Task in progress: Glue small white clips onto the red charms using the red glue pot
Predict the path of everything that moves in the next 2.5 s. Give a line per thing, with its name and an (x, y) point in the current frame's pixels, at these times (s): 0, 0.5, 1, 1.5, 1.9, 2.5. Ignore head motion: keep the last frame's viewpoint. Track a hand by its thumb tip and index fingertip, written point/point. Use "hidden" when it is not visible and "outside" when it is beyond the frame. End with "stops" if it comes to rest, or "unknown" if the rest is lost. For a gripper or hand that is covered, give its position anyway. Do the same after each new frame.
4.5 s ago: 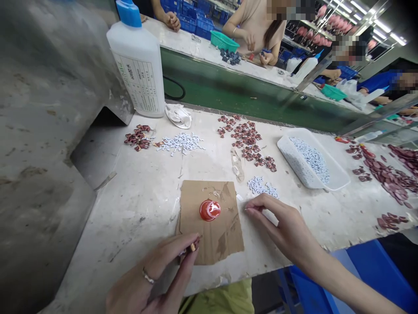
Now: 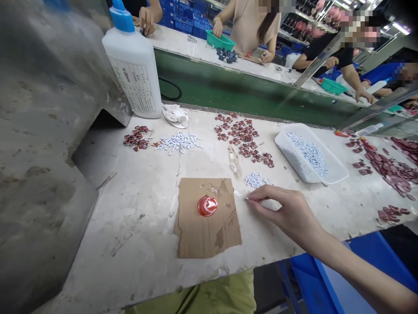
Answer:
small dark red charm: hidden hidden (188, 247) (202, 243) stops
small white clip: (246, 199) (219, 206) (218, 205) (216, 208) (210, 239) hidden
right hand: (255, 200)/(251, 202) (229, 207)/(221, 209) (226, 207)/(219, 209) (227, 211)/(218, 211) (220, 240)/(211, 245) (221, 249)/(203, 243)

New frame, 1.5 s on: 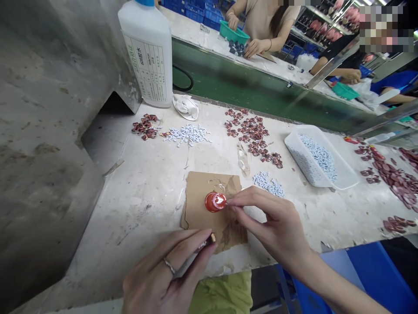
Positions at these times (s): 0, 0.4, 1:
small white clip: (225, 204) (220, 235) hidden
right hand: (237, 208)/(228, 207) (230, 237)/(222, 242) (230, 247)/(213, 239)

